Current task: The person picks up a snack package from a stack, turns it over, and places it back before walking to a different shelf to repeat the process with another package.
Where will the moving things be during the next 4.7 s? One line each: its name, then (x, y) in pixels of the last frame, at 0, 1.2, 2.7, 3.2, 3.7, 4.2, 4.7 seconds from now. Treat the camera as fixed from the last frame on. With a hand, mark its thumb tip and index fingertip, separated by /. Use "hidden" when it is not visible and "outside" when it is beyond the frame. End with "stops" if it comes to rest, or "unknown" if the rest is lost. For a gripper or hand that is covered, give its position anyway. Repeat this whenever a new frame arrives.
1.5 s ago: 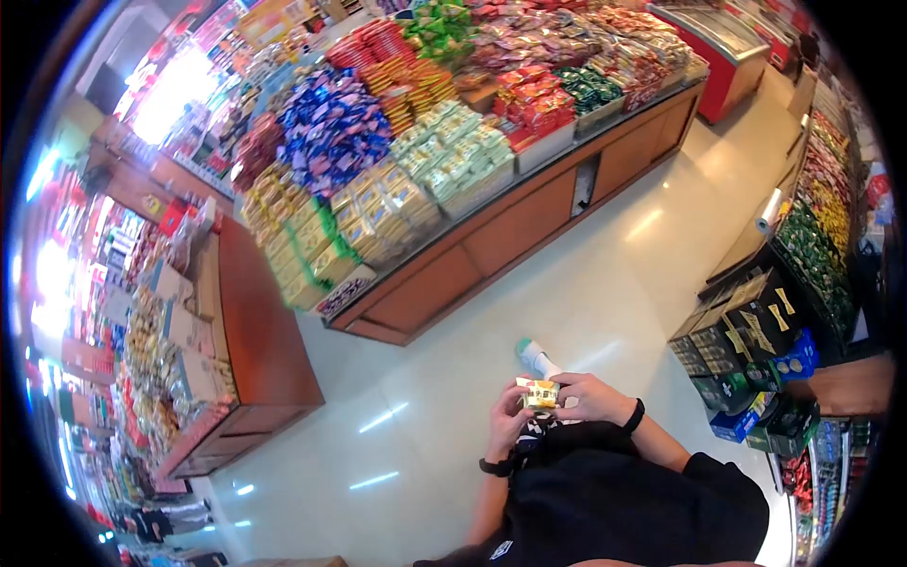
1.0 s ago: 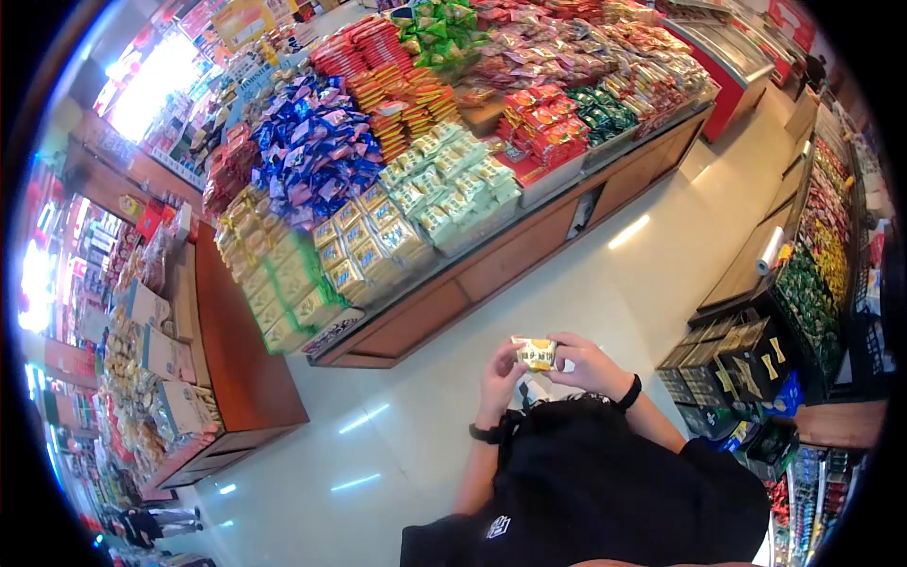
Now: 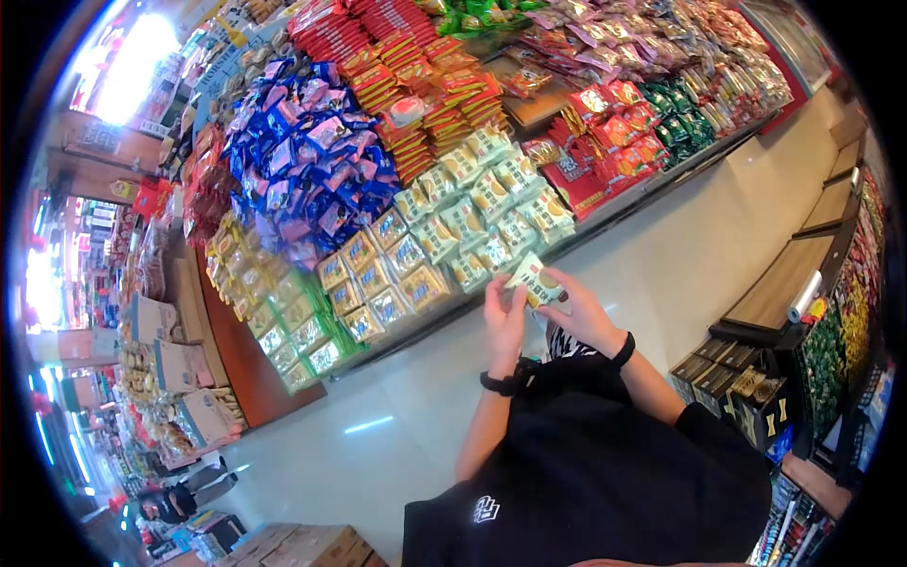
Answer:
pale green and white biscuit packet: (534, 281) (541, 202) (555, 333) (555, 333) hidden hidden hidden
left hand: (521, 284)/(510, 271) (548, 231)/(520, 199) (551, 489)/(532, 479) (559, 494)/(525, 484) (480, 541)/(461, 541) (466, 545)/(448, 537) outside
right hand: (543, 308)/(548, 265) (544, 216)/(555, 191) (484, 543)/(480, 539) (524, 549)/(519, 547) (492, 525)/(487, 525) (496, 533)/(494, 532) outside

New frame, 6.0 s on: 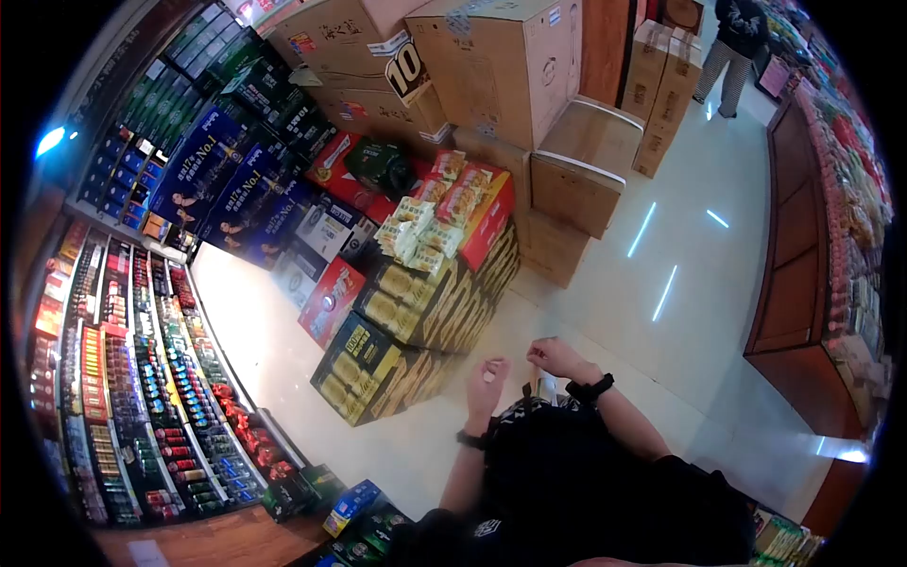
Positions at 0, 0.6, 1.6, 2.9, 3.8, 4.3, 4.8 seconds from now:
pale green and white biscuit packet: (397, 238) (397, 238) (395, 247) (614, 484) outside outside outside
left hand: (505, 359)/(501, 360) (406, 269)/(401, 266) (390, 240)/(381, 236) (601, 492)/(627, 464) outside outside outside
right hand: (529, 355)/(532, 353) (474, 291)/(473, 283) (396, 261)/(405, 244) (596, 506)/(620, 496) outside outside outside

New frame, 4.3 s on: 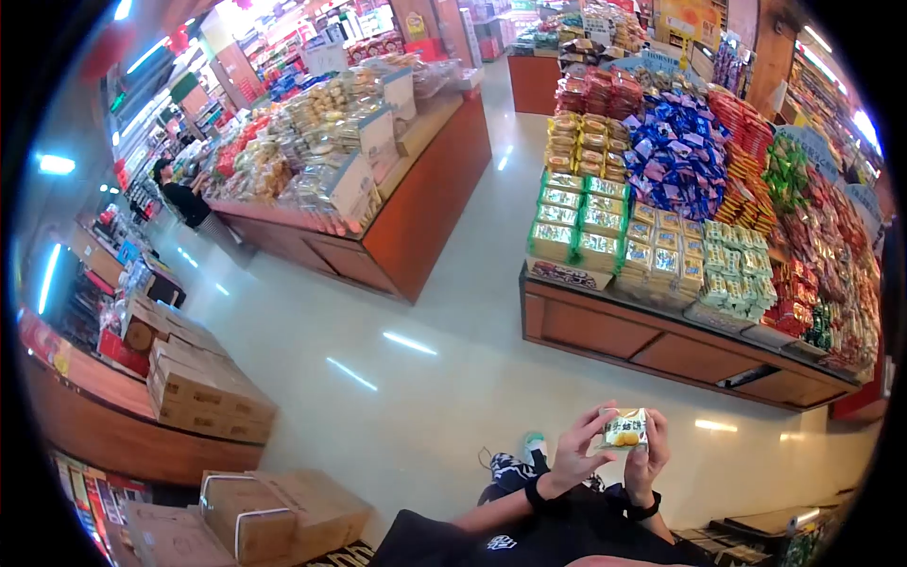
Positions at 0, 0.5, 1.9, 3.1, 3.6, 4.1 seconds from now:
pale green and white biscuit packet: (624, 428) (654, 376) (689, 298) (708, 299) (706, 297) (728, 298)
left hand: (614, 451)/(613, 408) (652, 390)/(644, 352) (698, 303)/(688, 281) (707, 294)/(706, 286) (706, 290)/(702, 281) (732, 286)/(731, 278)
right hand: (641, 442)/(644, 413) (671, 390)/(667, 372) (705, 295)/(706, 281) (729, 289)/(728, 275) (723, 293)/(724, 272) (736, 296)/(742, 285)

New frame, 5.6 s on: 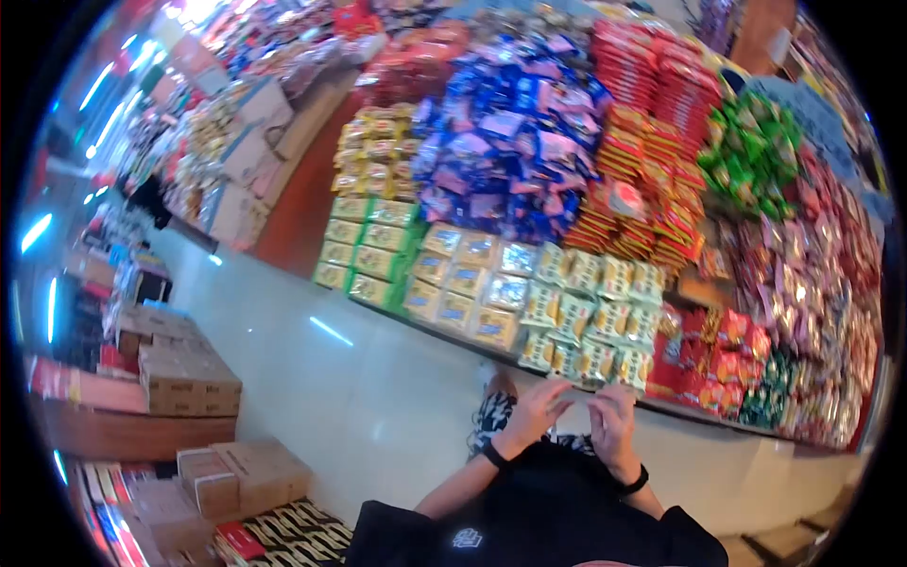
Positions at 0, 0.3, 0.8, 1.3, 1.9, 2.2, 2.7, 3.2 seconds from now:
left hand: (571, 401)/(569, 380) (525, 433)/(527, 416) (469, 489)/(472, 475) (415, 547)/(414, 536) outside/(381, 566) outside outside/(316, 566) outside
right hand: (595, 403)/(596, 397) (536, 433)/(527, 428) (476, 498)/(466, 486) (418, 557)/(407, 548) outside outside outside outside

